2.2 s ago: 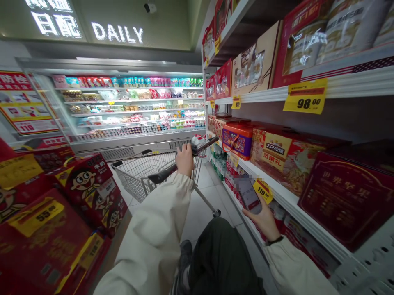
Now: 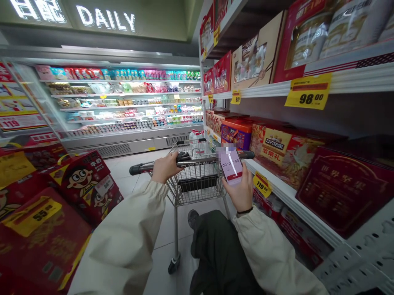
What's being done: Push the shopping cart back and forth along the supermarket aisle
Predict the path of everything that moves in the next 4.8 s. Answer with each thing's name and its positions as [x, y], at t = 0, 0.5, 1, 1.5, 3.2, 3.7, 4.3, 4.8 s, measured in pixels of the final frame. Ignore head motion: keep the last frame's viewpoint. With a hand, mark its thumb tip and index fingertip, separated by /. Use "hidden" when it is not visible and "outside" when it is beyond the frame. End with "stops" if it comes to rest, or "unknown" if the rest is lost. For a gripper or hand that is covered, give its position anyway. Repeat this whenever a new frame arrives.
metal wire shopping cart: [196, 174] [200, 170] [194, 173] [183, 174] [195, 166] stops
black smartphone: [230, 164] [232, 162] [222, 160] [205, 155] [267, 174] stops
dark gray cloth: [182, 158] [183, 158] [179, 160] [174, 162] [172, 159] stops
left hand: [183, 166]/[178, 158] [184, 166]/[179, 159] [181, 167]/[174, 161] [176, 168]/[170, 163] [176, 165]/[167, 161] [176, 165]/[166, 161] [178, 166]/[171, 160] [177, 166]/[170, 161]
right hand: [225, 177]/[243, 161] [226, 173]/[243, 160] [216, 173]/[233, 159] [200, 167]/[218, 155] [269, 182]/[276, 177] [267, 178]/[275, 173] stops

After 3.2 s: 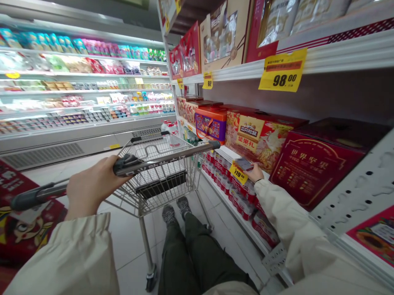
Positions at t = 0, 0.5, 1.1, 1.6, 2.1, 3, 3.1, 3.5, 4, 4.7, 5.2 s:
metal wire shopping cart: [160, 170] [163, 168] [161, 169] [162, 169] [161, 169] [162, 168] [162, 168] [162, 168] [157, 172] [147, 192] [147, 192]
black smartphone: [243, 164] [244, 162] [243, 161] [243, 162] [243, 157] [244, 160] [243, 161] [243, 162] [242, 161] [249, 171] [249, 171]
dark gray cloth: [126, 165] [126, 165] [126, 165] [127, 165] [127, 165] [125, 165] [126, 165] [127, 166] [128, 165] [115, 151] [155, 169]
left hand: [133, 172]/[120, 168] [133, 172]/[119, 167] [136, 173]/[126, 166] [135, 174]/[125, 168] [135, 171]/[121, 167] [133, 170]/[118, 168] [133, 171]/[118, 168] [132, 171]/[119, 168] [135, 173]/[120, 165] [102, 149]/[103, 147] [154, 179]/[148, 165]
right hand: [245, 171]/[251, 166] [243, 168]/[250, 162] [241, 168]/[249, 160] [242, 168]/[250, 162] [241, 164]/[247, 159] [244, 167]/[249, 163] [244, 168]/[249, 163] [243, 167]/[247, 162] [241, 163]/[244, 156] [155, 155]/[158, 135] [157, 158]/[157, 156]

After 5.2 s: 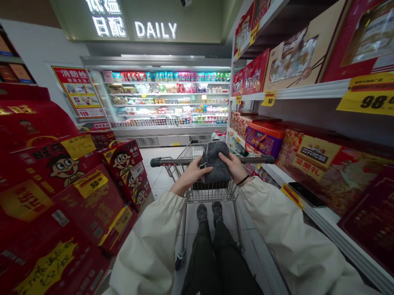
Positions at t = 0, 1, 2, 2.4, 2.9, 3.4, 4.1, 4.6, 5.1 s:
metal wire shopping cart: [209, 176] [209, 176] [208, 171] [210, 169] [211, 168] [211, 170] [209, 170] [207, 172] [205, 173]
dark gray cloth: [215, 161] [213, 170] [243, 160] [253, 157] [255, 156] [239, 157] [221, 157] [200, 160] [195, 161]
left hand: [215, 168]/[211, 158] [209, 169]/[216, 162] [185, 161]/[186, 160] [191, 158]/[191, 157] [192, 159]/[192, 157] [190, 162]/[191, 156] [189, 164]/[188, 153] [184, 171]/[188, 157] [179, 173]/[185, 158]
right hand: [219, 154]/[217, 153] [218, 179]/[218, 163] [251, 167]/[246, 154] [262, 164]/[258, 151] [263, 163]/[258, 150] [248, 165]/[242, 151] [229, 165]/[223, 152] [210, 166]/[201, 154] [204, 167]/[196, 155]

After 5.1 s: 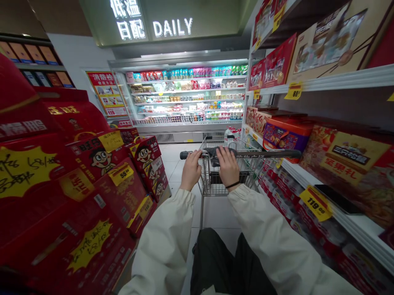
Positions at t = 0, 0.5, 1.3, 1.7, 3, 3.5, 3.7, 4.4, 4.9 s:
metal wire shopping cart: [223, 168] [223, 167] [228, 162] [229, 162] [227, 163] stops
dark gray cloth: [213, 156] [207, 155] [245, 152] [260, 150] [253, 148] [253, 150] [247, 150] [217, 153] [205, 156]
left hand: [197, 166]/[203, 153] [198, 166]/[202, 153] [223, 164]/[233, 148] [222, 163]/[231, 148] [199, 162]/[200, 148] [188, 162]/[189, 147] [192, 164]/[193, 148] [198, 170]/[195, 148] [196, 170]/[195, 149]
right hand: [222, 162]/[214, 150] [216, 161]/[209, 150] [258, 161]/[251, 147] [273, 161]/[267, 147] [260, 156]/[257, 143] [264, 159]/[257, 145] [255, 159]/[251, 144] [226, 160]/[219, 148] [213, 164]/[203, 158]

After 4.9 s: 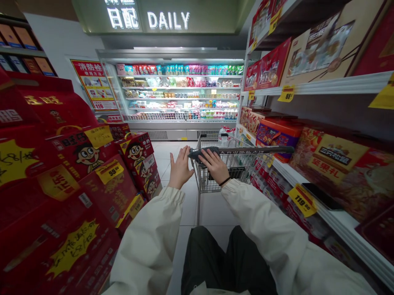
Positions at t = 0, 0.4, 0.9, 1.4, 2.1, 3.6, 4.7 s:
metal wire shopping cart: [220, 164] [222, 163] [225, 163] [226, 162] [217, 162] [209, 160] [208, 158]
dark gray cloth: [200, 155] [231, 153] [286, 146] [257, 145] [248, 141] [236, 152] [250, 147]
left hand: [191, 169]/[190, 147] [193, 167]/[191, 146] [194, 166]/[192, 145] [194, 164]/[195, 146] [204, 166]/[206, 149] [225, 171]/[228, 154] [212, 168]/[215, 157]
right hand: [208, 163]/[198, 156] [244, 161]/[232, 153] [289, 157]/[291, 143] [262, 156]/[261, 142] [256, 153]/[251, 138] [248, 161]/[235, 151] [261, 161]/[249, 148]

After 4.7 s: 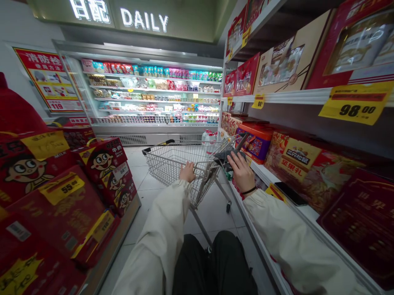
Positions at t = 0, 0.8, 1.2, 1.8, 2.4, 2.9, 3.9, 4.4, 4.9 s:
metal wire shopping cart: [187, 166] [180, 170] [174, 174] [174, 180] [170, 182] stops
dark gray cloth: [227, 154] [234, 158] [250, 156] [252, 157] [248, 157] [244, 163] [239, 164] [221, 170] [222, 173]
left hand: [192, 176]/[195, 164] [198, 178]/[200, 166] [203, 188]/[206, 171] [206, 192]/[207, 174] [207, 191]/[208, 175] [206, 192]/[208, 175] [201, 190]/[203, 172] stops
right hand: [238, 167]/[226, 155] [247, 167]/[238, 153] [256, 164]/[256, 151] [257, 170]/[255, 155] [256, 169]/[252, 154] [254, 175]/[247, 160] [246, 177]/[239, 163] [223, 179]/[215, 170] [231, 184]/[219, 176]

